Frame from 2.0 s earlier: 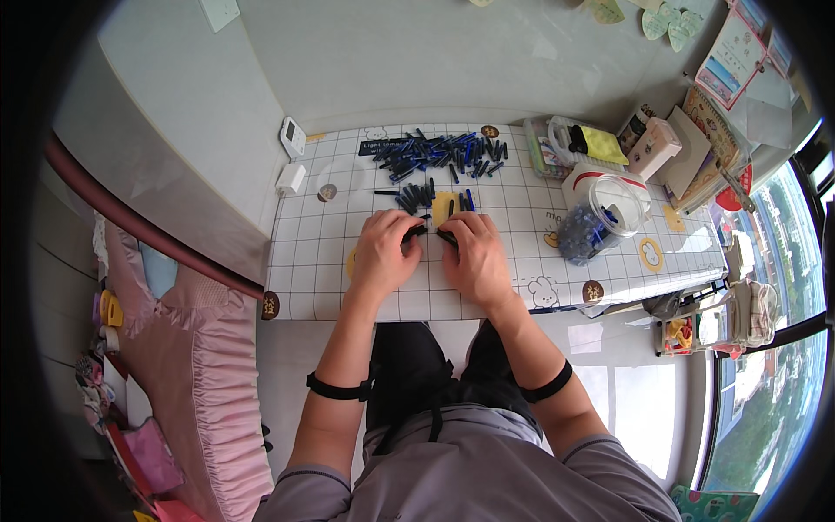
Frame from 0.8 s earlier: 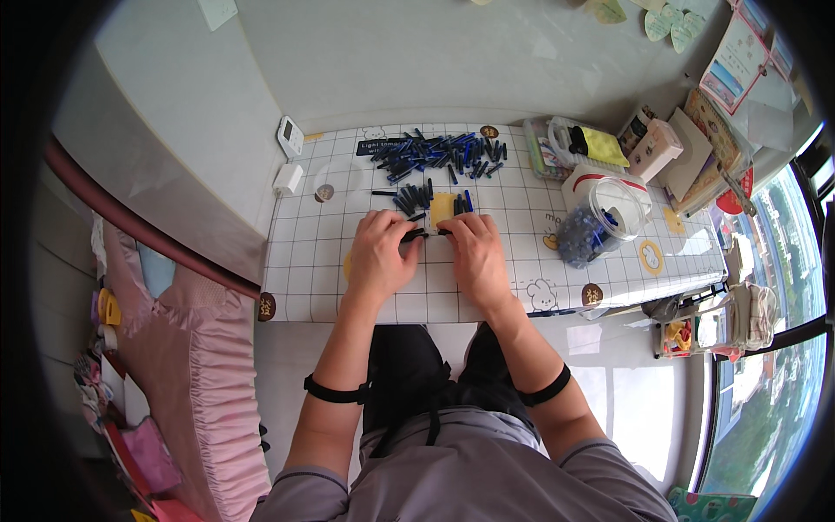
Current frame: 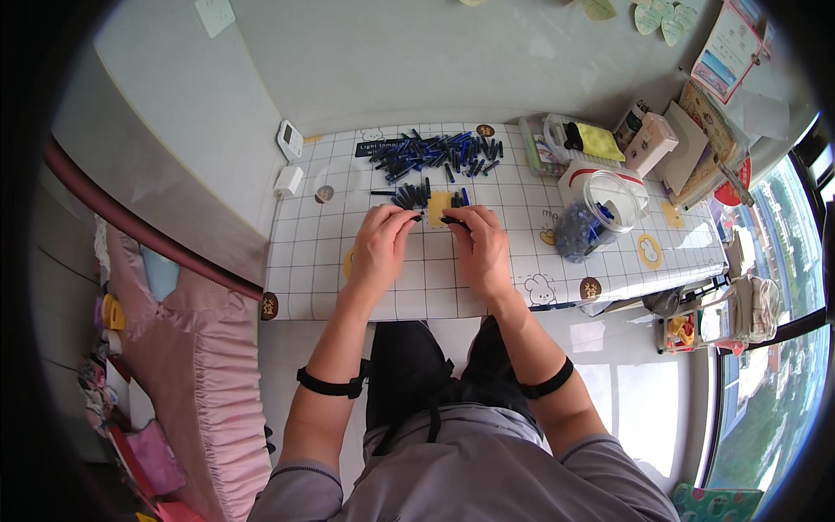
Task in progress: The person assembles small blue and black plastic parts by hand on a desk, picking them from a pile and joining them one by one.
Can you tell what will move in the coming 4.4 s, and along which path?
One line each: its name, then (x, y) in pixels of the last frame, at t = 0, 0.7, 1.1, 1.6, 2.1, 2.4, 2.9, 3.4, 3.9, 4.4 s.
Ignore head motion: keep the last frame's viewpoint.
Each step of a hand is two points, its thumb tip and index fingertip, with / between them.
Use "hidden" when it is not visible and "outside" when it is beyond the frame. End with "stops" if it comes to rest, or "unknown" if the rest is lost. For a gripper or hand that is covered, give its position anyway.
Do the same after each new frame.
bunch of dark blue plastic tubes: (433, 219) (453, 210) (446, 223) (446, 230) (442, 229) (444, 227) (445, 231) (447, 221) (460, 206) (460, 202)
left hand: (434, 222)/(438, 215) (471, 212)/(472, 201) (463, 227)/(461, 216) (464, 233)/(462, 221) (459, 231)/(458, 218) (460, 231)/(460, 215) (464, 232)/(463, 220) (467, 224)/(465, 214) (483, 206)/(482, 194) (481, 202)/(479, 193)
right hand: (480, 224)/(472, 211) (482, 213)/(482, 195) (476, 227)/(475, 214) (478, 232)/(478, 219) (474, 233)/(474, 219) (475, 230)/(476, 213) (476, 232)/(476, 217) (478, 226)/(476, 209) (485, 209)/(491, 196) (483, 207)/(487, 191)

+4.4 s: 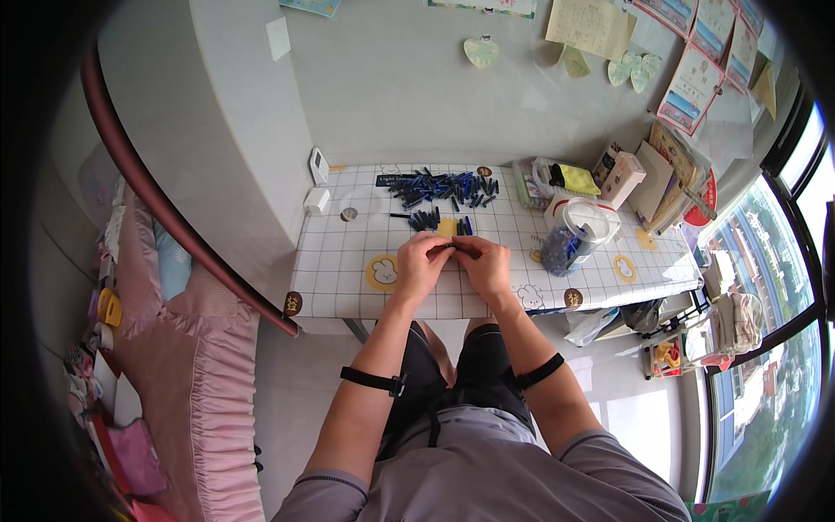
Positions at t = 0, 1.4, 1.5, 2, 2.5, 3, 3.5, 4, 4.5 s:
bunch of dark blue plastic tubes: (454, 245) (437, 252) (437, 250) (558, 221) hidden hidden hidden hidden hidden
small bunch of blue and black plastic tubes: (463, 227) (463, 227) (463, 227) (463, 227) (463, 227) (463, 227) (447, 242) (454, 247) (454, 244)
left hand: (473, 246)/(471, 237) (455, 255)/(455, 246) (454, 254)/(455, 245) (568, 228)/(576, 212) (599, 221)/(604, 209) (459, 250)/(458, 231) (465, 270)/(470, 248) (465, 269)/(467, 251) (461, 268)/(464, 255)
right hand: (475, 251)/(478, 236) (463, 259)/(465, 248) (466, 256)/(466, 245) (584, 233)/(591, 220) (610, 227)/(612, 217) (494, 252)/(495, 228) (484, 265)/(479, 242) (485, 261)/(491, 256) (491, 258)/(498, 257)

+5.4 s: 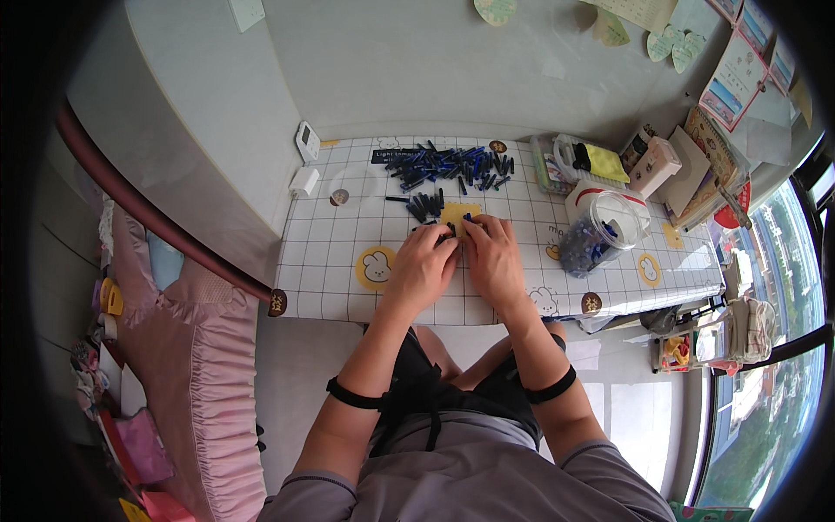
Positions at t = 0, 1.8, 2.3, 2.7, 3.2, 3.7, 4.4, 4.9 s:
small bunch of blue and black plastic tubes: (455, 230) (449, 241) (451, 242) (453, 245) (450, 244) (449, 236) (443, 234) (441, 240)
left hand: (478, 252)/(478, 241) (469, 249)/(466, 235) (469, 245)/(464, 233) (470, 249)/(470, 237) (466, 248)/(466, 235) (463, 244)/(465, 234) (454, 245)/(455, 233) (457, 248)/(455, 240)
right hand: (494, 238)/(491, 219) (496, 236)/(495, 223) (497, 242)/(491, 238) (489, 242)/(487, 236) (481, 250)/(482, 236) (479, 247)/(477, 233) (495, 234)/(493, 226) (483, 236)/(483, 225)

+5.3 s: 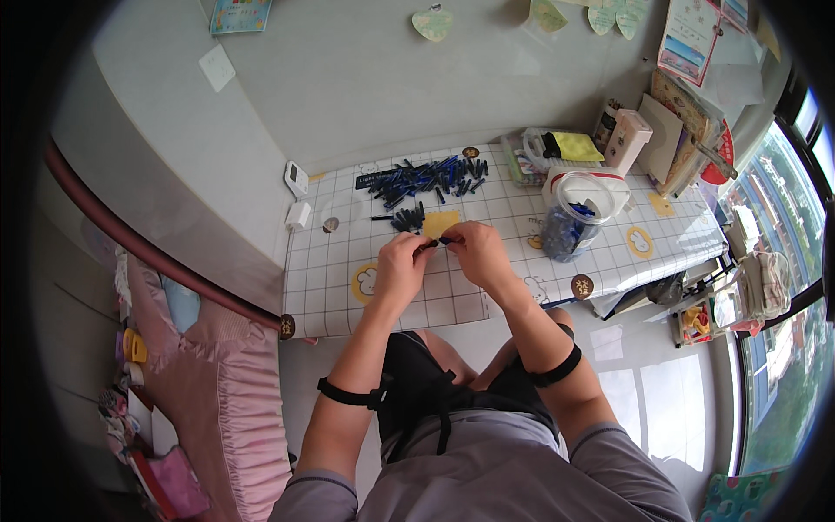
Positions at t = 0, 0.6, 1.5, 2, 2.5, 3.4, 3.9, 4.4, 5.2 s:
small bunch of blue and black plastic tubes: (434, 243) (445, 252) (442, 251) (442, 253) (442, 247) (578, 189) hidden hidden hidden
bunch of blue-black plastic tubes: (407, 219) (407, 219) (407, 219) (407, 219) (407, 219) (407, 219) (407, 219) (409, 223) (409, 239)
left hand: (454, 252)/(454, 243) (461, 253)/(457, 245) (461, 253)/(459, 235) (460, 254)/(460, 239) (459, 246)/(459, 237) (590, 191)/(599, 178) (586, 190)/(589, 177) (442, 229)/(432, 209) (438, 245)/(436, 238)
right hand: (478, 242)/(473, 234) (474, 253)/(472, 242) (474, 251)/(472, 239) (473, 253)/(470, 240) (472, 248)/(472, 239) (604, 199)/(608, 186) (604, 199)/(603, 187) (483, 232)/(483, 205) (454, 235)/(440, 224)

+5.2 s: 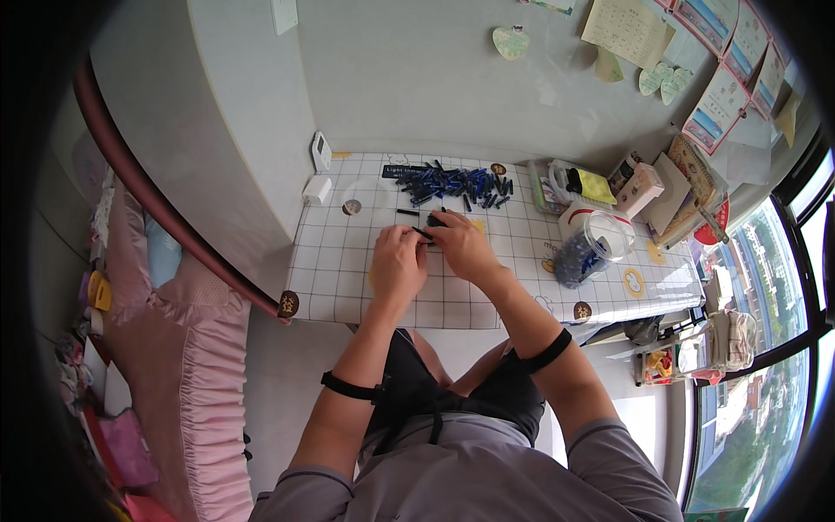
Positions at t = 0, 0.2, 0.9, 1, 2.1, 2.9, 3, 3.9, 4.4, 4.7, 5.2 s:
bunch of blue-black plastic tubes: (425, 232) (429, 236) (429, 245) (430, 245) (419, 241) (432, 240) (433, 241) (433, 233) (455, 236) stops
left hand: (444, 244)/(444, 237) (442, 241)/(442, 228) (442, 248)/(445, 237) (442, 248)/(444, 238) (439, 247)/(438, 239) (444, 247)/(445, 239) (443, 247)/(444, 240) (442, 246)/(441, 238) (463, 245)/(460, 236) (466, 243)/(463, 235) (472, 243)/(470, 233)
right hand: (461, 238)/(449, 225) (465, 243)/(454, 229) (471, 254)/(477, 246) (471, 256)/(480, 251) (467, 230)/(462, 228) (473, 254)/(472, 251) (476, 256)/(477, 253) (474, 244)/(477, 239) stops

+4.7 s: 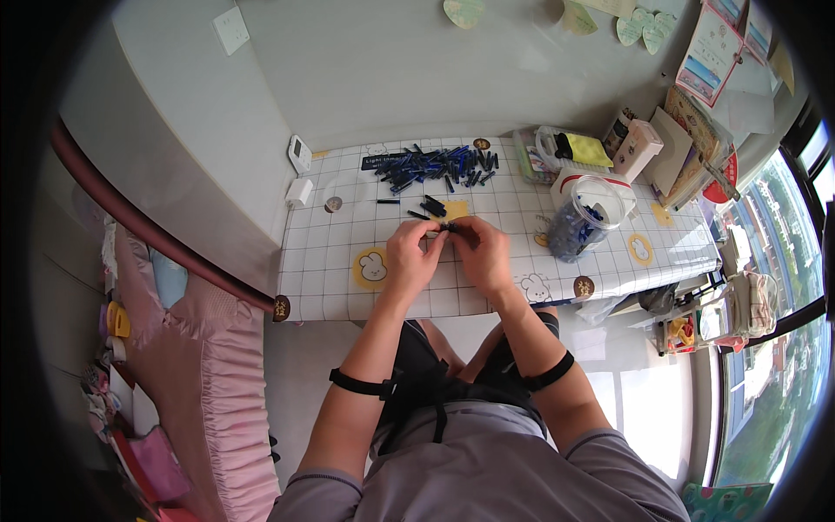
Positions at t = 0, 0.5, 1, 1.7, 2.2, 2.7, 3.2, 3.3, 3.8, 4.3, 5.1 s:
bunch of blue-black plastic tubes: (447, 227) (452, 225) (450, 228) (448, 235) (448, 237) (453, 238) (448, 240) (449, 239) (450, 239) (456, 230) (578, 186)
left hand: (464, 229)/(460, 221) (470, 228)/(467, 219) (468, 228)/(468, 214) (462, 238)/(465, 225) (461, 244)/(463, 224) (465, 241)/(466, 225) (465, 242)/(464, 230) (465, 241)/(465, 229) (467, 239)/(466, 229) (471, 231)/(470, 222) (588, 191)/(599, 178)

